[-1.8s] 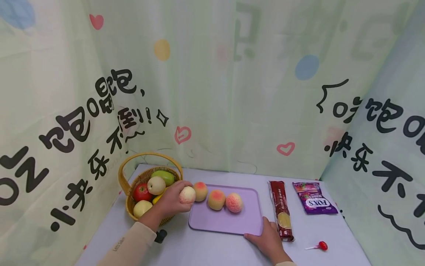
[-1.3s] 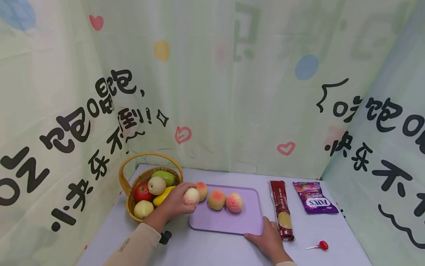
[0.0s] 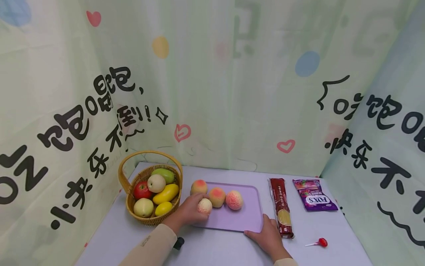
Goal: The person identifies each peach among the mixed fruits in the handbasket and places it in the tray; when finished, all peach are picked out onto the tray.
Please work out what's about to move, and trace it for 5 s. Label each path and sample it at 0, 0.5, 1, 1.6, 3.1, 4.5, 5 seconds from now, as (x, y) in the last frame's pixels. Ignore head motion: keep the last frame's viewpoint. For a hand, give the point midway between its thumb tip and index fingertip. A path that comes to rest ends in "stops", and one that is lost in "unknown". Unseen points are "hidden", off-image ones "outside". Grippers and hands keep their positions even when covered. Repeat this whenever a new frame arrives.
pale pink-speckled peach: (204, 207) (205, 209) (205, 212) (205, 212) stops
left hand: (215, 205) (215, 208) (216, 210) (216, 211) (217, 209) (203, 192) (199, 186)

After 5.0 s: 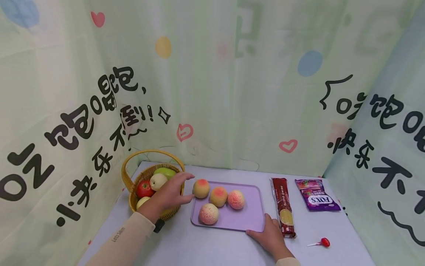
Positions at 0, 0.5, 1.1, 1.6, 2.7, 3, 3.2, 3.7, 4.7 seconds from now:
left hand: (201, 185) (193, 181) (187, 178) (183, 176) (176, 173) (173, 175) (172, 175) stops

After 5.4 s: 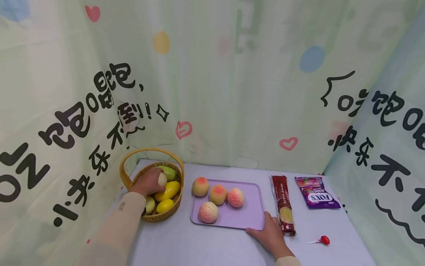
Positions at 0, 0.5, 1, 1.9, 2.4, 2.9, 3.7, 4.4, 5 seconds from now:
pale cream peach: (160, 180) (159, 179) (159, 177) (159, 176) (162, 176) (167, 178) (172, 179) (184, 184) (196, 192)
left hand: (170, 178) (170, 178) (171, 175) (170, 174) (173, 174) (178, 177) (184, 177) (196, 182) (207, 190)

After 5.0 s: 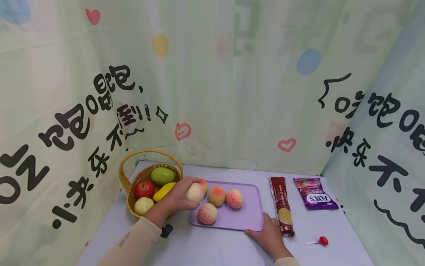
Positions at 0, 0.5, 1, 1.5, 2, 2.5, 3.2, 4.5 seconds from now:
pale cream peach: (195, 193) (201, 196) (205, 198) (213, 201) (223, 208) (229, 211) (229, 215) (229, 218)
left hand: (206, 191) (212, 194) (217, 197) (223, 200) (233, 206) (239, 212) (239, 214) (238, 217)

